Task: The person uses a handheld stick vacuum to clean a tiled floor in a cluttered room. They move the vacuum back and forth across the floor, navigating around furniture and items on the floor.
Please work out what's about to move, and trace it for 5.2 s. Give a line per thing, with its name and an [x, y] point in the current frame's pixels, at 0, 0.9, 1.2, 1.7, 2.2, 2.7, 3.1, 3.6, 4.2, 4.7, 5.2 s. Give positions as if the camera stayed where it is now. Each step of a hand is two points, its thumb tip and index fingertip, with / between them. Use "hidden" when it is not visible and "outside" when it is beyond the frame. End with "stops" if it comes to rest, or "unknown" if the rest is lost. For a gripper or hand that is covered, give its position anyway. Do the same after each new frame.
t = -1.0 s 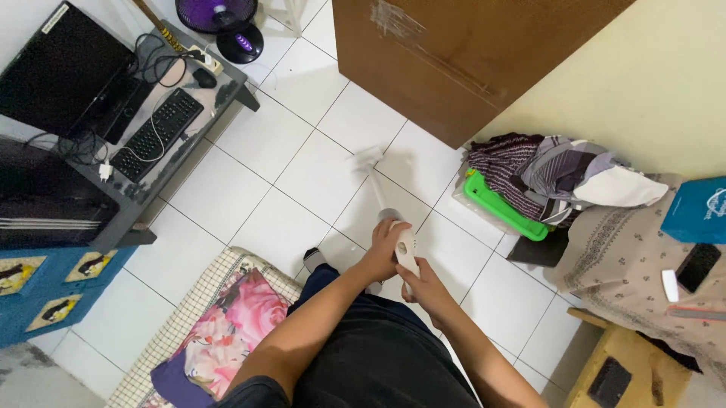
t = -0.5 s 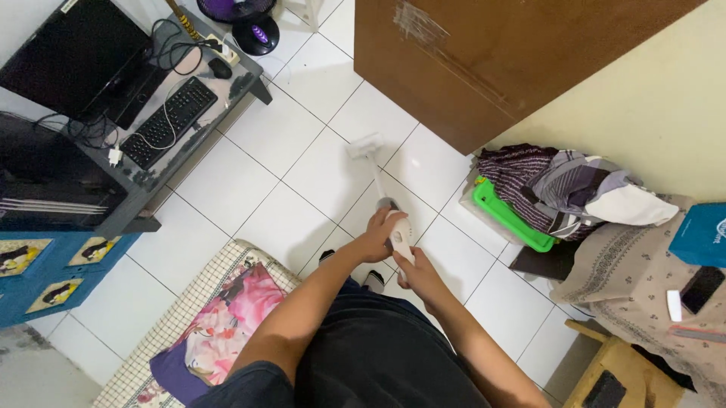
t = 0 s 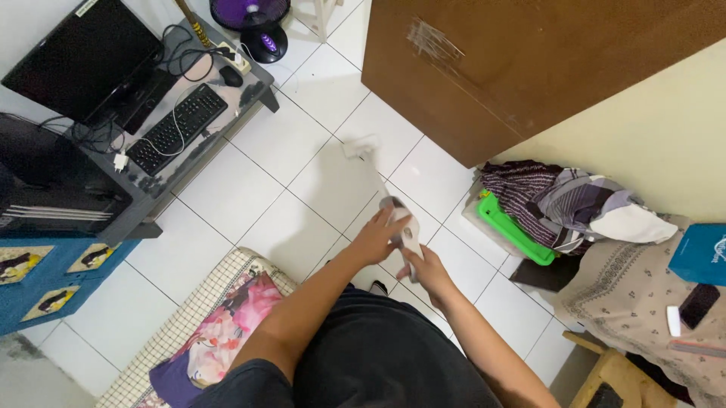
white stick vacuum: [391, 206] [370, 198] [368, 208] [360, 206] [360, 206] [358, 203] [353, 200] [356, 203] [375, 222] [401, 246] [401, 256]
left hand: [400, 246]/[412, 217] [378, 234]/[388, 207] [372, 251]/[383, 217] [367, 242]/[383, 219] [367, 245]/[382, 222] [363, 236]/[380, 211] [364, 240]/[373, 216] [366, 244]/[376, 221] [391, 259]/[402, 234] [410, 273]/[421, 246] [419, 284]/[425, 255]
right hand: [403, 248]/[401, 248] [375, 238]/[378, 235] [366, 253]/[370, 246] [360, 250]/[364, 245] [361, 254]/[364, 248] [368, 255]/[388, 221] [356, 250]/[372, 221] [360, 256]/[375, 226] [391, 268]/[394, 239] [420, 308]/[408, 267] [424, 313]/[415, 280]

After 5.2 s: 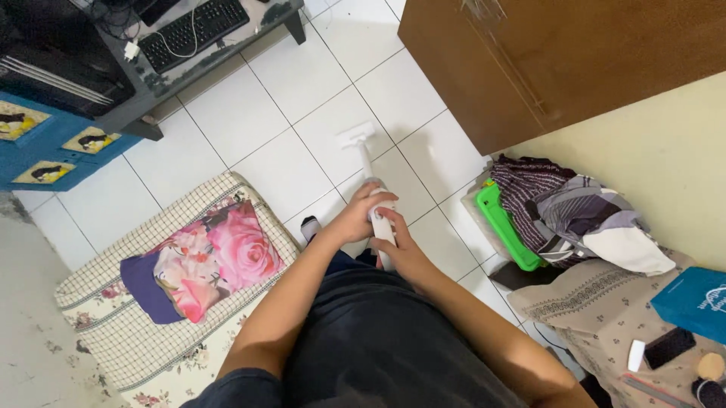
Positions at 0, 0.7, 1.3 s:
white stick vacuum: [373, 187] [353, 163] [337, 153]
left hand: [384, 225]/[398, 197] [369, 207]/[385, 179] [345, 203]/[359, 177]
right hand: [374, 240]/[378, 211] [341, 210]/[351, 187] [324, 207]/[328, 187]

